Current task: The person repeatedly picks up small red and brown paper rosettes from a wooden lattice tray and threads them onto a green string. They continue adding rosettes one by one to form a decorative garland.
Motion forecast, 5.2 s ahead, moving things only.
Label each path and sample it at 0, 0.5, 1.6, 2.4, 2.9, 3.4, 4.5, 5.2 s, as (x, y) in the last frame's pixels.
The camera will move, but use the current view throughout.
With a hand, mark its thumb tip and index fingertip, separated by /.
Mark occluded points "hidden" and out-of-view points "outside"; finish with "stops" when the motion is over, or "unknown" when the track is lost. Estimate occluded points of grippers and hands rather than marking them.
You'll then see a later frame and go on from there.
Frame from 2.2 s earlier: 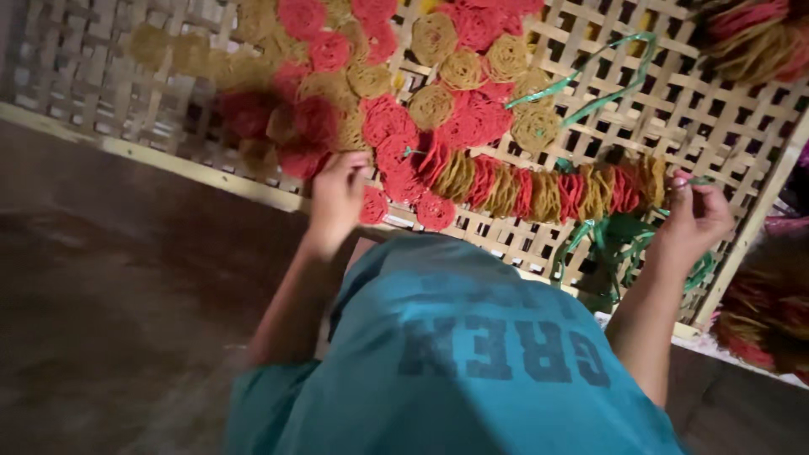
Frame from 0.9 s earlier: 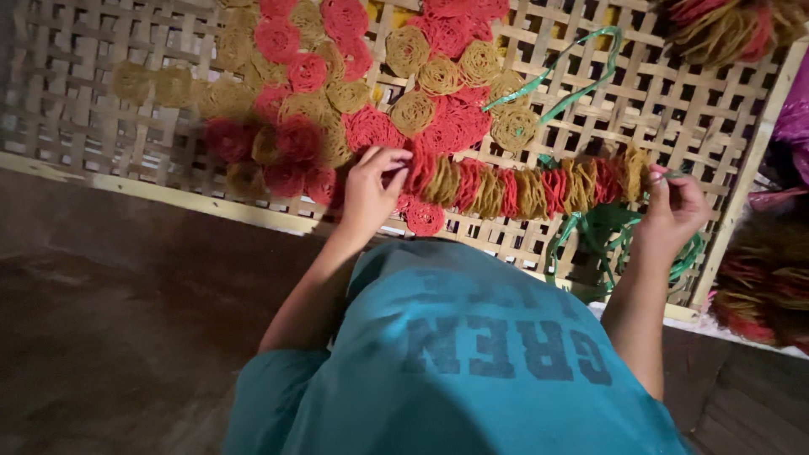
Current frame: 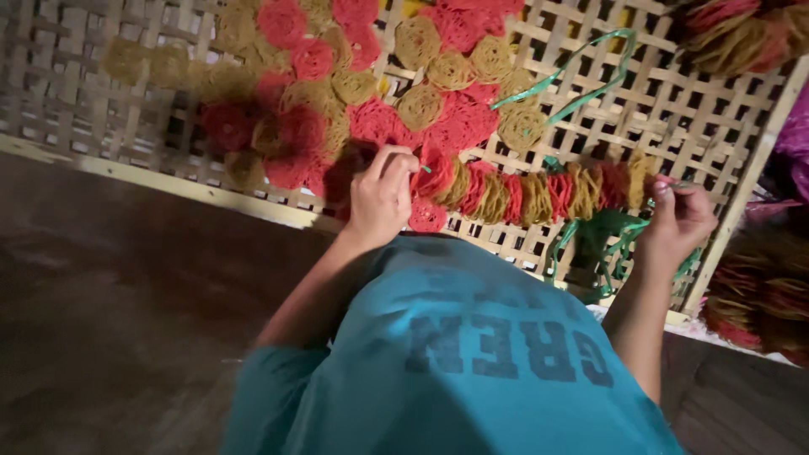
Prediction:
garland of red and brown rosettes: (526, 198) (494, 202) (513, 211) (508, 168) (545, 190) (547, 195) (521, 188) (542, 202)
left hand: (408, 171)/(415, 168) (459, 173)/(471, 162) (509, 185)/(508, 169) (399, 112)/(411, 112) (566, 167)/(575, 175) (571, 175)/(570, 186) (547, 154)/(545, 155) (559, 162)/(552, 165)
right hand: (664, 184)/(665, 191) (524, 201)/(507, 168) (520, 174)/(516, 172) (647, 184)/(643, 187) (595, 151)/(594, 148) (595, 172)/(598, 146) (580, 188)/(575, 168) (568, 150)/(577, 137)

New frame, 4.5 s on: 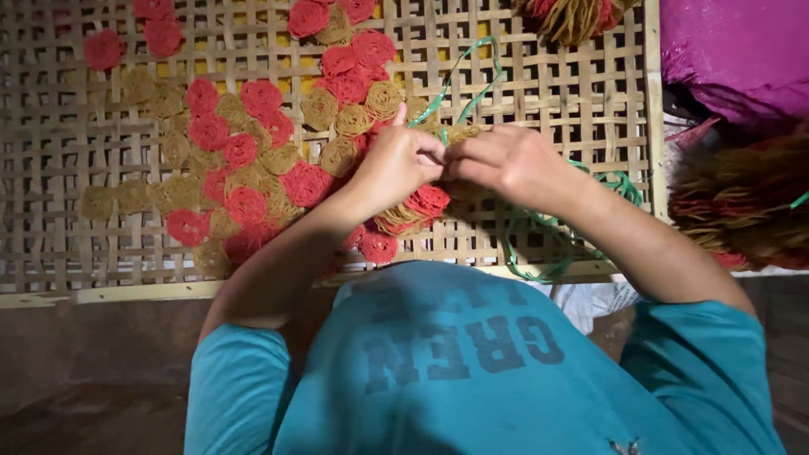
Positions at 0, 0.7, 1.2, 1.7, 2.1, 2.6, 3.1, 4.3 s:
garland of red and brown rosettes: (430, 200) (452, 205) (428, 192) (420, 176) (415, 175) (418, 185) (420, 193) (420, 152)
left hand: (444, 165)/(443, 166) (446, 168)/(444, 172) (431, 143)/(431, 146) (426, 150)/(425, 130) (380, 135)/(392, 132) (403, 166)/(408, 157) (406, 180)/(401, 178) (304, 171)/(305, 172)
right hand: (471, 182)/(459, 168) (457, 156)/(458, 144) (463, 167)/(448, 109) (428, 172)/(444, 151) (442, 191)/(434, 173) (427, 179)/(428, 169) (415, 181)/(418, 171) (568, 100)/(569, 99)

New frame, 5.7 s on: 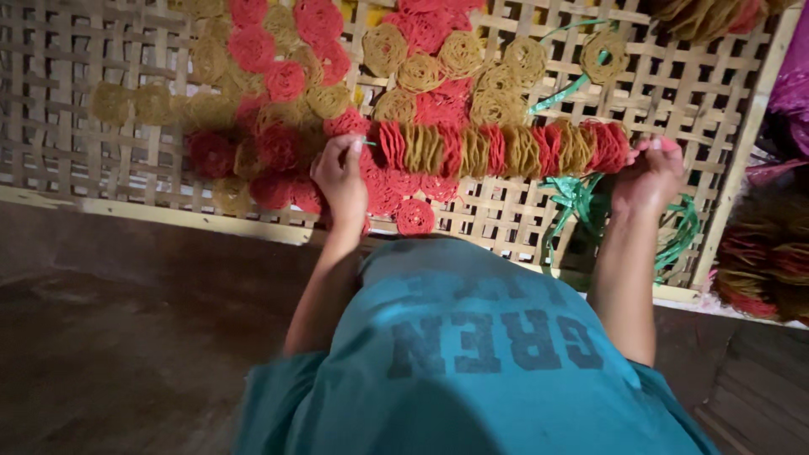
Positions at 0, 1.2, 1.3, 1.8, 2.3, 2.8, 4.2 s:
garland of red and brown rosettes: (501, 150) (508, 172) (503, 170) (521, 169) (510, 180) stops
brown ring-shaped rosette: (603, 57) (603, 57) (603, 57) (633, 54) (636, 94) (617, 93) (604, 94)
loose green plastic string: (569, 70) (569, 70) (569, 70) (569, 70) (693, 73) (656, 31) (632, 23)
left hand: (355, 144)/(357, 144) (379, 202)/(380, 198) (403, 157)/(405, 150) (628, 57)/(646, 20) (628, 107)/(655, 82) (607, 53)/(624, 46) (597, 100)/(612, 87)
right hand: (656, 141)/(663, 139) (645, 122)/(653, 113) (648, 125)/(655, 119) (643, 117)/(645, 115) (632, 104)/(643, 105) (633, 113)/(652, 113) (621, 108)/(628, 108)

